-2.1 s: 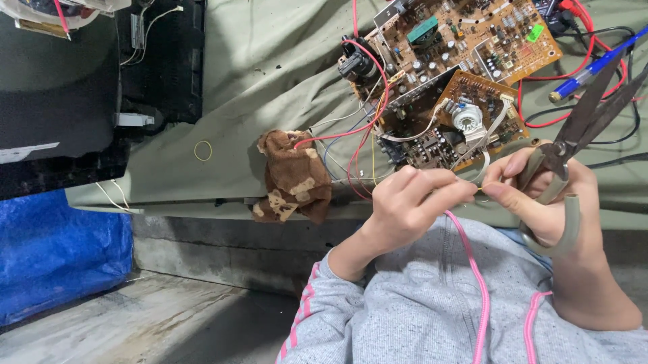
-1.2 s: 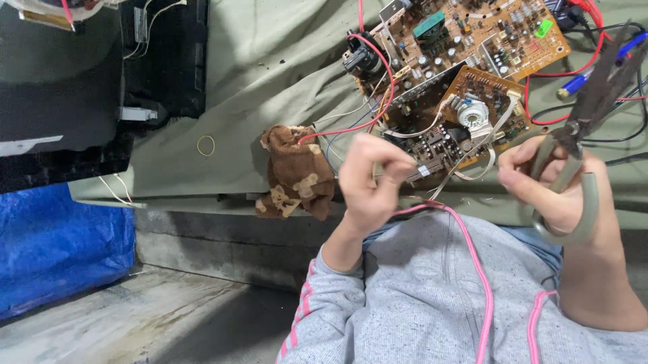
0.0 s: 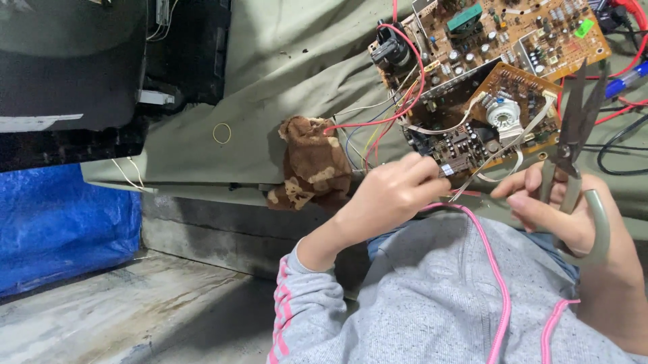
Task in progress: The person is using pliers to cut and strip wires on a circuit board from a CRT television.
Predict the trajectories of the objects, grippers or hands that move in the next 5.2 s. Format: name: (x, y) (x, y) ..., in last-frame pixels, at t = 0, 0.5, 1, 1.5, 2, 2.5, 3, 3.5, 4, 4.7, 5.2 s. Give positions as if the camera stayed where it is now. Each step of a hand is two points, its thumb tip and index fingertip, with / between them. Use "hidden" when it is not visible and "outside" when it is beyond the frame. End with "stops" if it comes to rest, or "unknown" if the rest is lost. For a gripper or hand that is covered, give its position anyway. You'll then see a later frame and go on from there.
large scissors with grey-green handles: (565, 157) (580, 155) (582, 151) outside outside (645, 161) (546, 184) (537, 182) (535, 177) (529, 169) (521, 170)
thin red wire: (446, 192) (394, 210) (372, 150) (501, 155) (499, 161) (510, 163) (492, 161) (477, 163) (484, 158) (492, 162) (485, 160)
left hand: (439, 191)/(439, 187) (383, 209)/(379, 202) (366, 156)/(364, 145) (487, 174)/(485, 161) (455, 114)/(423, 87) (522, 172)/(528, 159) (500, 170)/(509, 157) (494, 173)/(498, 161) (488, 168)/(499, 154) (511, 174)/(499, 152) (498, 162)/(489, 158)
right hand: (518, 208)/(532, 201) (531, 196)/(533, 190) (521, 194)/(533, 185) (548, 174)/(593, 158) (562, 172)/(612, 163) (538, 191)/(579, 175) (487, 222)/(554, 180) (483, 214)/(557, 182) (485, 210)/(564, 172) (509, 184)/(555, 167) (476, 188)/(549, 175)

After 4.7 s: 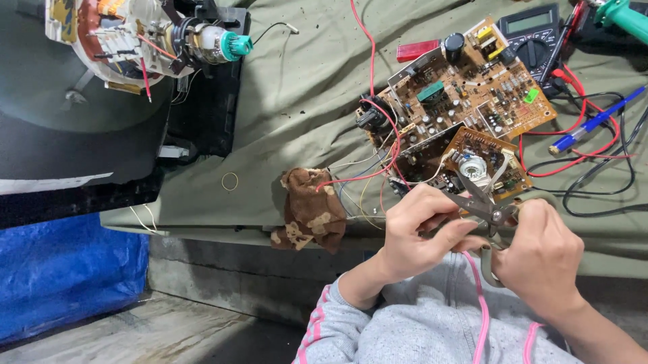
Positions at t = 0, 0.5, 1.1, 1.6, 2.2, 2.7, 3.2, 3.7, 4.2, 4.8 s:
large scissors with grey-green handles: (496, 216) (490, 217) (490, 218) (492, 175) (514, 119) (507, 102) (469, 148) (470, 163) (485, 187) (483, 191)
thin red wire: (461, 213) (455, 209) (449, 212) (442, 165) (483, 104) (471, 97) (429, 132) (428, 149) (448, 185) (445, 190)
left hand: (473, 228)/(461, 210) (463, 216)/(455, 213) (458, 217)/(449, 218) (450, 171)/(460, 154) (498, 112)/(500, 83) (485, 107)/(486, 81) (436, 137)/(442, 140) (437, 157)/(431, 173) (459, 193)/(459, 193) (455, 196)/(449, 166)
right hand: (481, 229)/(517, 215) (453, 234)/(513, 222) (455, 223)/(525, 218) (461, 205)/(519, 166) (518, 153)/(547, 96) (509, 130)/(541, 84) (470, 171)/(509, 141) (472, 184)/(508, 159) (471, 206)/(520, 182) (482, 212)/(525, 185)

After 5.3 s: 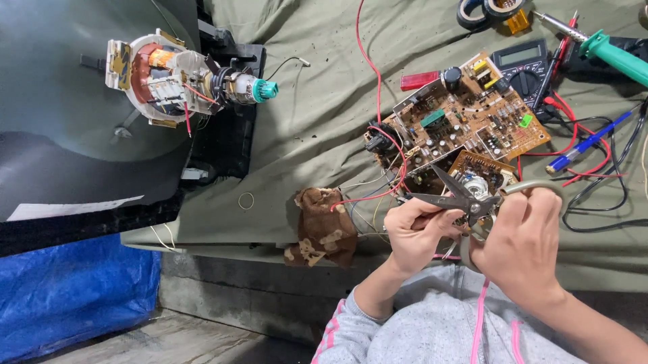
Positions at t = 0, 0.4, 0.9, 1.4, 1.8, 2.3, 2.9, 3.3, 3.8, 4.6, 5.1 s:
large scissors with grey-green handles: (476, 208) (473, 210) (472, 210) (472, 208) (478, 204) (476, 202) (480, 198) (479, 201) (479, 201) (530, 166) (514, 172)
thin red wire: (446, 210) (444, 212) (441, 212) (441, 208) (438, 199) (430, 194) (439, 202) (439, 203) (441, 204) (437, 187) (438, 186)
left hand: (452, 216)/(446, 211) (449, 218)/(444, 213) (448, 216)/(439, 215) (449, 212)/(440, 212) (452, 208)/(442, 214) (439, 199)/(441, 198) (447, 208)/(457, 191) (455, 209)/(453, 203) (452, 208)/(447, 207) (442, 192)/(462, 191) (443, 192)/(464, 197)
right hand: (474, 224)/(509, 203) (478, 228)/(507, 203) (473, 226)/(506, 202) (478, 223)/(509, 206) (488, 210)/(515, 207) (469, 227)/(501, 192) (479, 228)/(506, 188) (484, 227)/(510, 201) (483, 227)/(513, 203) (510, 222)/(554, 157) (550, 215)/(563, 158)

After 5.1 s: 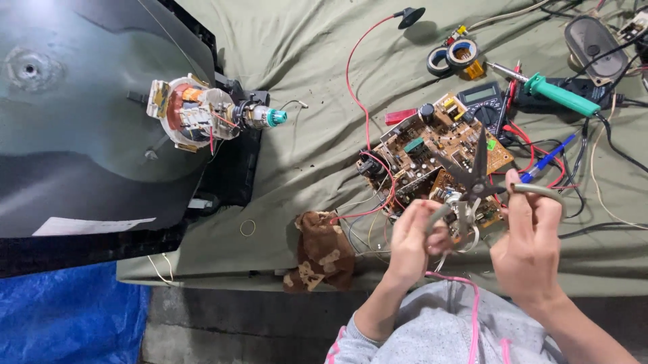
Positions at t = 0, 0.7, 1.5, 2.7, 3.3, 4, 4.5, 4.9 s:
large scissors with grey-green handles: (478, 188) (468, 204) (451, 220) (483, 211) (439, 224) (436, 229) (435, 225) (475, 214)
thin red wire: (419, 203) (406, 200) (385, 190) (410, 212) (384, 200) (381, 194) (374, 196) (399, 190)
left hand: (424, 208)/(442, 211) (405, 207)/(428, 213) (381, 194)/(410, 197) (431, 234)/(426, 182) (369, 223)/(383, 213) (370, 209)/(383, 202) (380, 205)/(394, 196) (380, 226)/(426, 172)
right hand: (512, 222)/(510, 173) (480, 205)/(476, 177) (473, 224)/(462, 207) (474, 231)/(474, 193) (450, 239)/(447, 176) (448, 248)/(445, 215) (428, 231)/(434, 193) (461, 229)/(466, 186)

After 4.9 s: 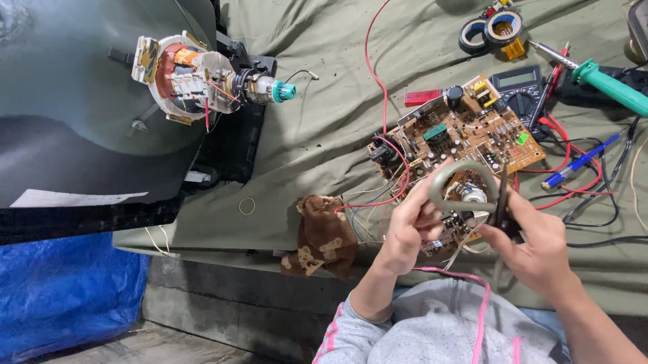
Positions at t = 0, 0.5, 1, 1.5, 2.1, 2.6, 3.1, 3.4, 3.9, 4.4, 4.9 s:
large scissors with grey-green handles: (500, 214) (478, 242) (480, 245) (481, 249) (478, 249) (481, 245) (478, 247) (479, 244) (496, 241) (593, 182) (572, 214)
thin red wire: (421, 184) (459, 210) (464, 214) (464, 217) (468, 214) (461, 217) (467, 215) (465, 219) (463, 214) (467, 208) (444, 208)
left hand: (398, 227)/(452, 164) (464, 216)/(467, 206) (452, 245)/(468, 217) (466, 264)/(471, 214) (469, 268)/(470, 213) (446, 240)/(463, 220) (453, 254)/(463, 223) (467, 250)/(466, 236) (455, 224)/(469, 211) (460, 220)/(467, 213) (473, 234)/(473, 219)
right hand: (482, 229)/(493, 182) (466, 266)/(475, 193) (471, 268)/(475, 203) (474, 274)/(477, 202) (473, 271)/(475, 206) (475, 268)/(476, 205) (469, 269)/(469, 206) (471, 264)/(476, 211) (490, 263)/(482, 208) (602, 184)/(557, 155) (563, 225)/(531, 194)

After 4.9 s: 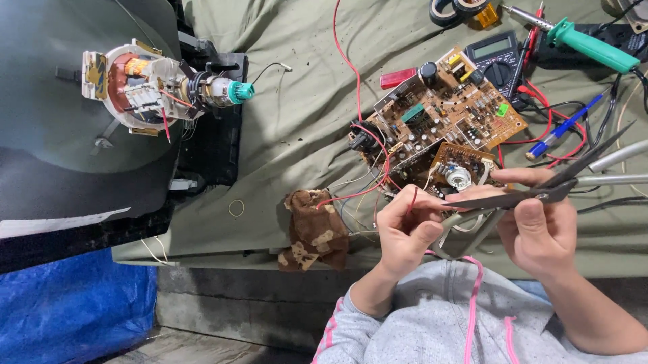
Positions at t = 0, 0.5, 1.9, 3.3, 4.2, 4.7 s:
large scissors with grey-green handles: (542, 194) (493, 183) (451, 244) (452, 247) (461, 239) (450, 246)
thin red wire: (413, 199) (397, 191) (429, 208) (423, 224) (432, 220) (428, 210)
left hand: (442, 224)/(444, 208) (426, 215)/(428, 193) (415, 212)/(428, 204) (431, 255)/(430, 229) (425, 226)/(433, 211) (415, 216)/(431, 206)
right hand: (532, 207)/(501, 176) (471, 207)/(469, 160) (439, 270)/(446, 186) (446, 269)/(440, 210) (454, 261)/(451, 200) (439, 263)/(440, 194)

